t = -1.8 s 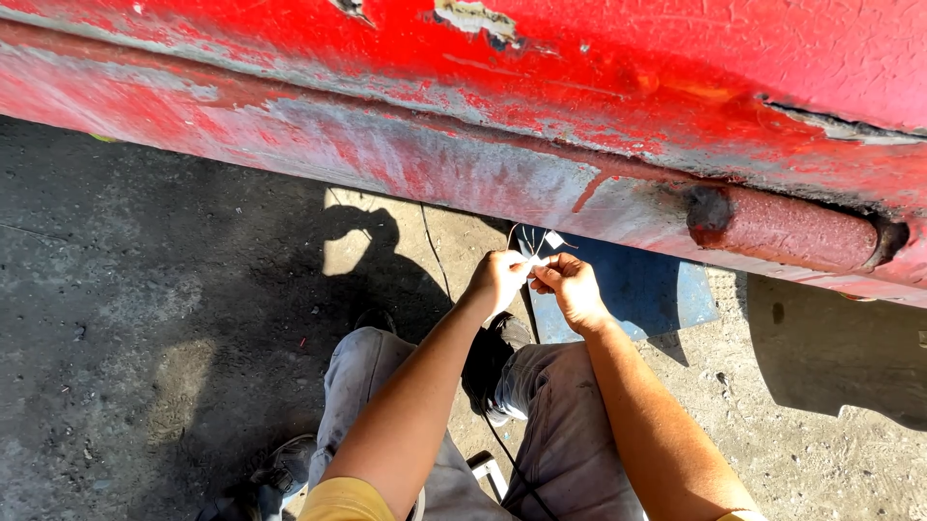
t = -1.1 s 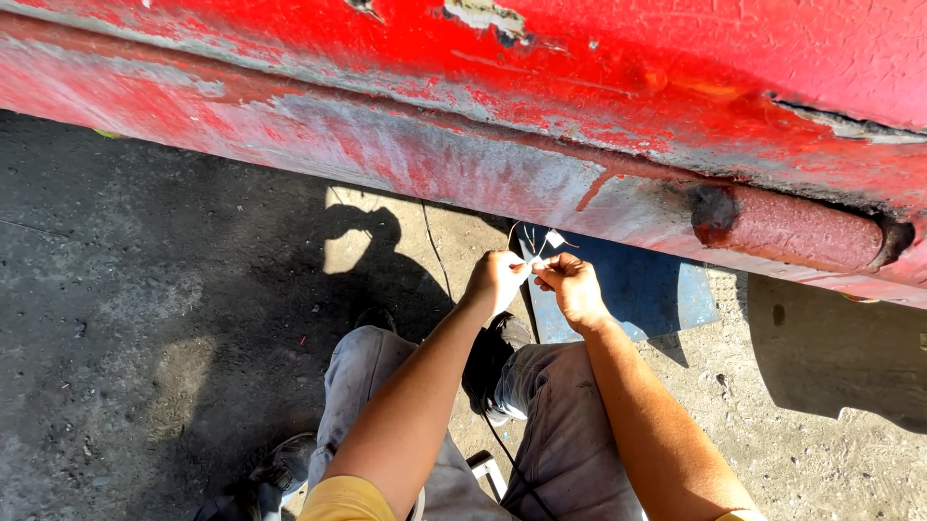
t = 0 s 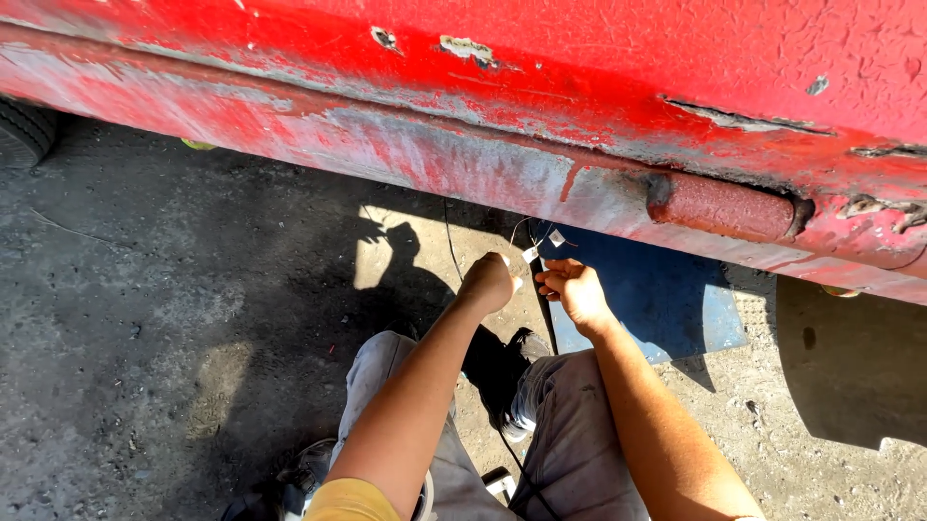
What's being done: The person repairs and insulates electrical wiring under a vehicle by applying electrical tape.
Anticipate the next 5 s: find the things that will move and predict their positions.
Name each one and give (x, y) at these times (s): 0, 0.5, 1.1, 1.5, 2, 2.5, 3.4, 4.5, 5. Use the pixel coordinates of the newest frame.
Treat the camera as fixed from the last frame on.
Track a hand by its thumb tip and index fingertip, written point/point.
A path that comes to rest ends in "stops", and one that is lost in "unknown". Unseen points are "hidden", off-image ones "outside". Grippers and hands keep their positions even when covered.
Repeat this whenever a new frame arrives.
black and silver marker pen: hidden outside outside outside (626, 496) (678, 404) (578, 322) (567, 323) (568, 319)
thin wire with white tape label: (530, 255) (498, 258) (498, 258) (498, 258) (498, 258) (500, 247) (514, 266) (520, 282) (518, 284)
left hand: (509, 276)/(502, 270) (471, 288)/(452, 281) outside outside outside (482, 249)/(486, 268) (507, 269)/(513, 262) (509, 285)/(518, 286) (506, 291)/(511, 291)
right hand: (547, 279)/(545, 264) (604, 351)/(597, 321) outside outside outside (635, 420)/(618, 398) (525, 320)/(521, 308) (524, 309)/(521, 295) (522, 309)/(519, 293)

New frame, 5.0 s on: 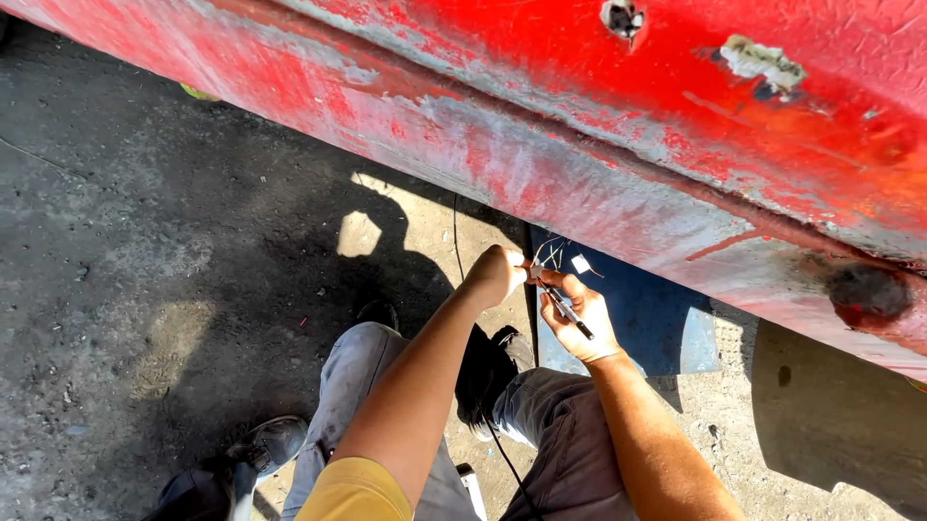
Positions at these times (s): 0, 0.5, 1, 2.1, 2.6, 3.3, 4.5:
black and silver marker pen: (568, 311) (563, 302) (566, 294) (567, 292) stops

